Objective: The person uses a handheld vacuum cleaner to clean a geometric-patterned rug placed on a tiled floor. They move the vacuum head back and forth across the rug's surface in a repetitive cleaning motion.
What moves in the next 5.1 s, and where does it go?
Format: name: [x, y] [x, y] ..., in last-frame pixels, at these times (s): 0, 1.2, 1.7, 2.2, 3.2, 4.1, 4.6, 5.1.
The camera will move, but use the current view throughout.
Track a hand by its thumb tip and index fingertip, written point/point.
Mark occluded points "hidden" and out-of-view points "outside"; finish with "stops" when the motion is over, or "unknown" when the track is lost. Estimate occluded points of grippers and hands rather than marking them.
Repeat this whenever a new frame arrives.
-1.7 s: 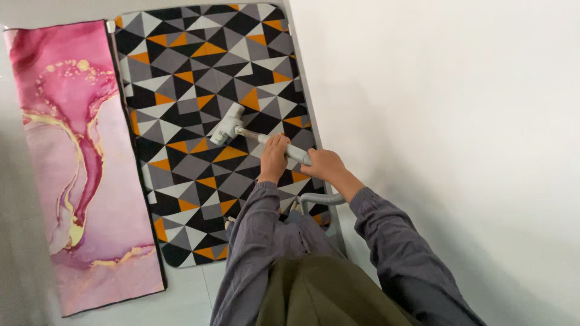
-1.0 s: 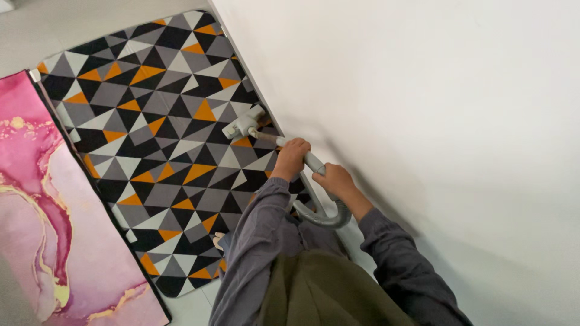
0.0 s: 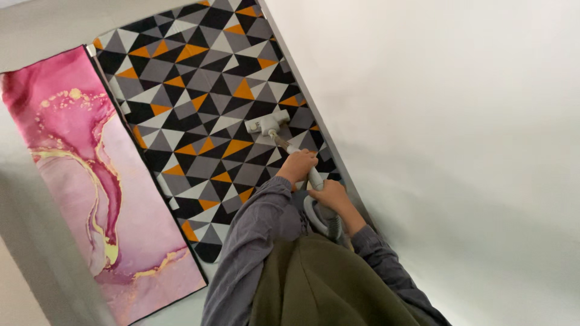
grey vacuum cleaner wand with floor head: [291, 149] [180, 174] [223, 161] [287, 148] [296, 153] [185, 192] [210, 188] [286, 163]
left hand: [307, 168]/[312, 165] [209, 181]/[203, 173] [250, 168]/[247, 159] [311, 156]/[313, 150] [319, 164]/[321, 155] [209, 195]/[207, 188] [234, 193]/[230, 183] [309, 172]/[309, 160]
right hand: [310, 193]/[321, 193] [229, 188]/[233, 177] [272, 177]/[274, 164] [336, 174]/[339, 162] [340, 181]/[347, 174] [236, 201]/[240, 189] [258, 199]/[260, 187] [332, 184]/[334, 171]

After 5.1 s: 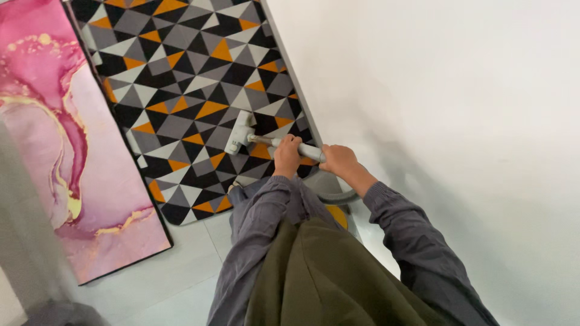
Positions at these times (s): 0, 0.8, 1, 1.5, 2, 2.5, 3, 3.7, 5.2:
grey vacuum cleaner wand with floor head: [275, 142] [323, 141] [304, 149] [206, 182] [193, 186] [244, 167] [312, 152] [325, 155] [227, 203]
left hand: [299, 153]/[300, 141] [341, 156]/[345, 148] [326, 167]/[329, 156] [237, 187]/[234, 178] [219, 192]/[215, 182] [271, 172]/[268, 164] [337, 162]/[340, 152] [347, 163]/[348, 157] [248, 205]/[252, 196]
right hand: [323, 167]/[326, 153] [361, 178]/[368, 169] [348, 184]/[354, 174] [260, 198]/[267, 185] [240, 197]/[244, 184] [293, 184]/[298, 171] [359, 179]/[365, 169] [369, 182]/[375, 174] [278, 213]/[278, 200]

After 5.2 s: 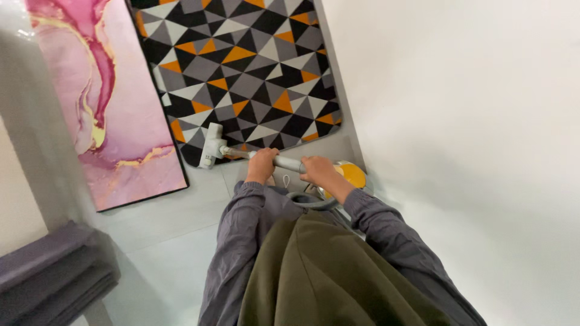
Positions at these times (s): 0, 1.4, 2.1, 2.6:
grey vacuum cleaner wand with floor head: [252, 156] [389, 147] [344, 140] [349, 150]
left hand: [271, 163]/[277, 154] [384, 151]/[393, 143] [341, 147]/[345, 136] [346, 155]/[350, 146]
right hand: [302, 177]/[304, 164] [408, 172]/[416, 165] [370, 165]/[377, 155] [375, 176]/[380, 162]

